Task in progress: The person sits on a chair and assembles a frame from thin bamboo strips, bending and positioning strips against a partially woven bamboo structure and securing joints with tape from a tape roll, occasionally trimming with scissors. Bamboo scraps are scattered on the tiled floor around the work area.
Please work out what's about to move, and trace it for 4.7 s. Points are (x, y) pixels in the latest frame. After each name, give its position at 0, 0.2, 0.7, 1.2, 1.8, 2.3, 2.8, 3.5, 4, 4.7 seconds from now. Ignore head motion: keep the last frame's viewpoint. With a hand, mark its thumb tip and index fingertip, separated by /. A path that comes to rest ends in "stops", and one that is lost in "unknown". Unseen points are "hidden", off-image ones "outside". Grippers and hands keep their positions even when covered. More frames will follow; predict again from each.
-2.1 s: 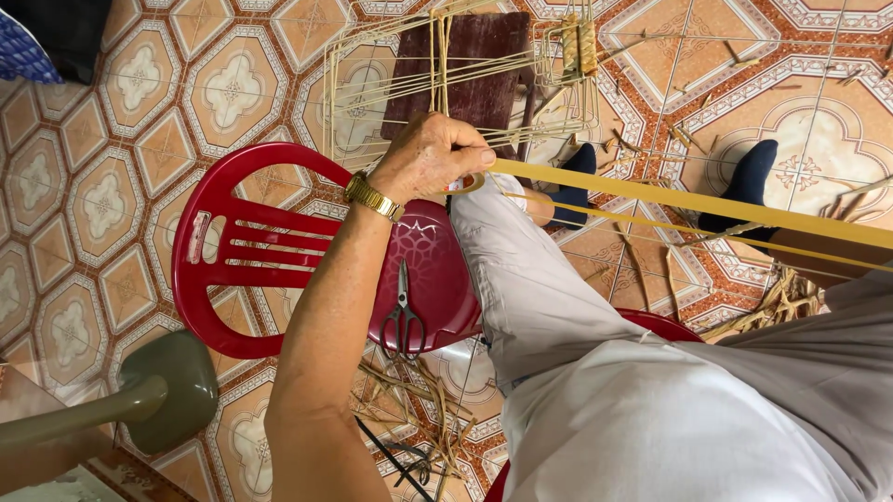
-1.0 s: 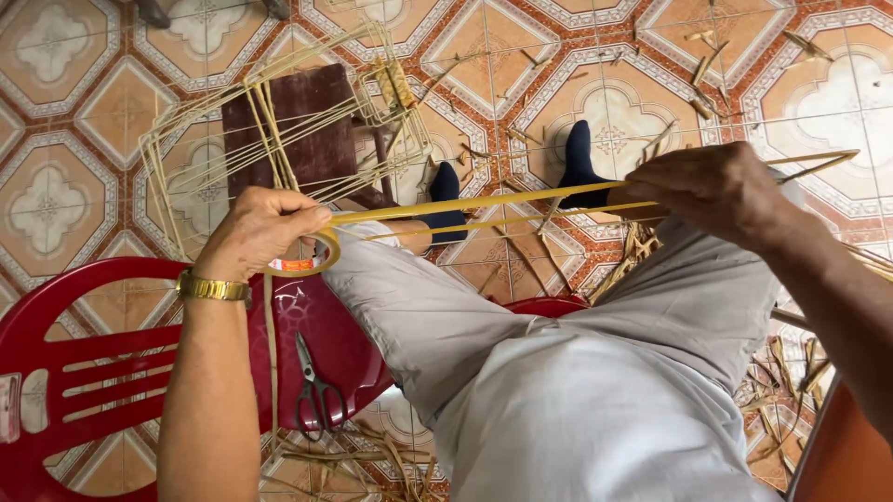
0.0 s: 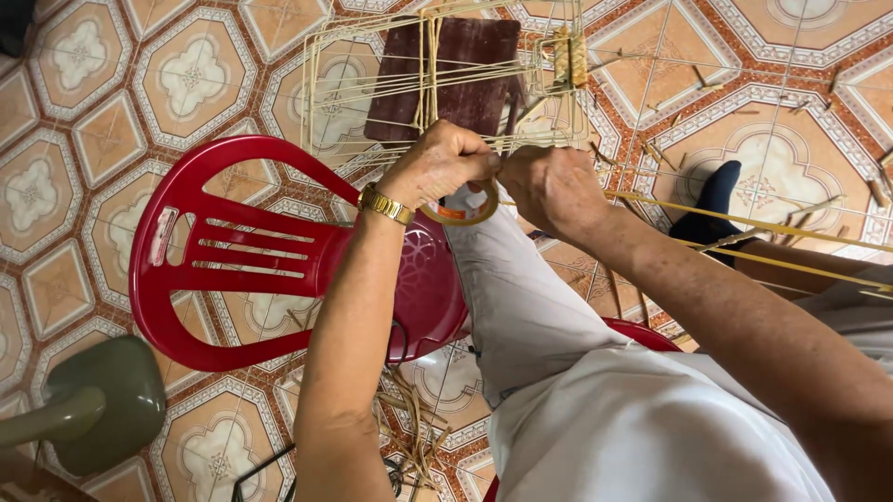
roll of yellow tape: (460, 201) (462, 196) (495, 161) (841, 130) (828, 170) (678, 154) (600, 164) (593, 172) hidden hidden
thin rectangular hoop with yellow tape: (712, 231) (704, 230) (767, 211) (818, 205) (793, 237) (734, 227) (717, 222) (773, 214) (775, 215) (813, 209)
left hand: (498, 167)/(490, 179) (493, 163)/(489, 161) (506, 115)/(508, 118) outside (890, 175)/(846, 169) (725, 140)/(694, 134) (644, 149)/(616, 143) (644, 156)/(621, 153) (647, 154)/(657, 165) (645, 166)/(644, 166)
right hand: (510, 180)/(518, 182) (501, 176)/(503, 165) (537, 122)/(536, 112) outside outside/(873, 219) outside outside outside (813, 213)/(816, 205) (714, 194)/(697, 176)

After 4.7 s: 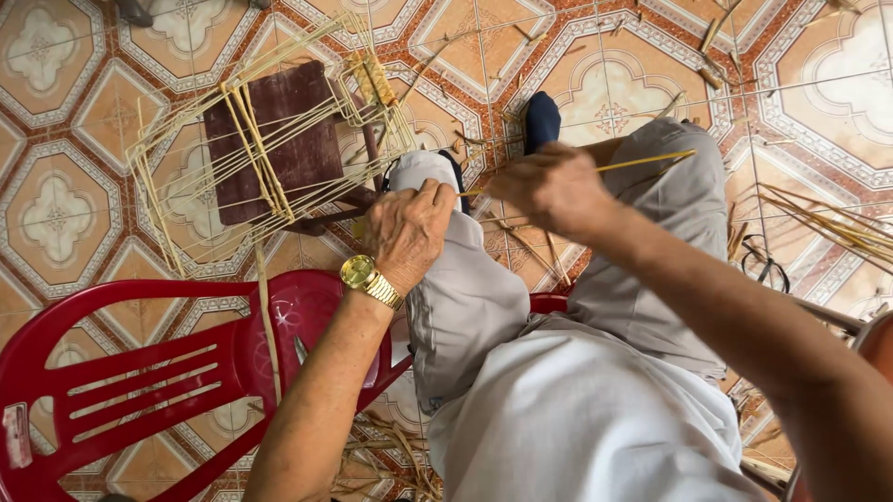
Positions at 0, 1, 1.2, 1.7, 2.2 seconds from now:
roll of yellow tape: hidden (441, 203) (451, 207) (484, 160) hidden
thin rectangular hoop with yellow tape: (593, 181) (582, 184) (576, 213) (665, 152) (666, 144)
left hand: (441, 204)/(441, 203) (436, 180)/(426, 153) (465, 179)/(462, 163) (504, 113)/(497, 120) (638, 124)/(607, 127)
right hand: (521, 194)/(499, 186) (469, 188)/(470, 179) (524, 159)/(523, 157) (832, 8)/(824, 27) (882, 56)/(886, 87)

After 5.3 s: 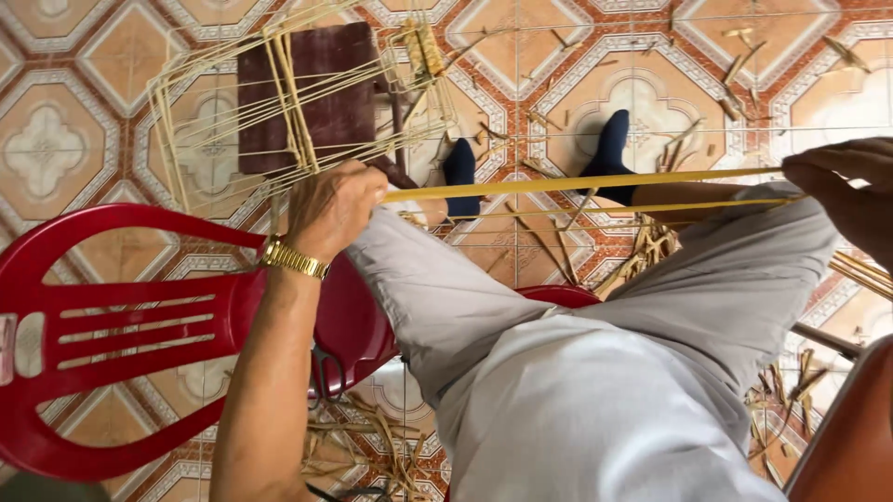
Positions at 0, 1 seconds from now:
thin rectangular hoop with yellow tape: (593, 195) (629, 213)
right hand: (791, 164)/(795, 169) (583, 196)/(554, 195)

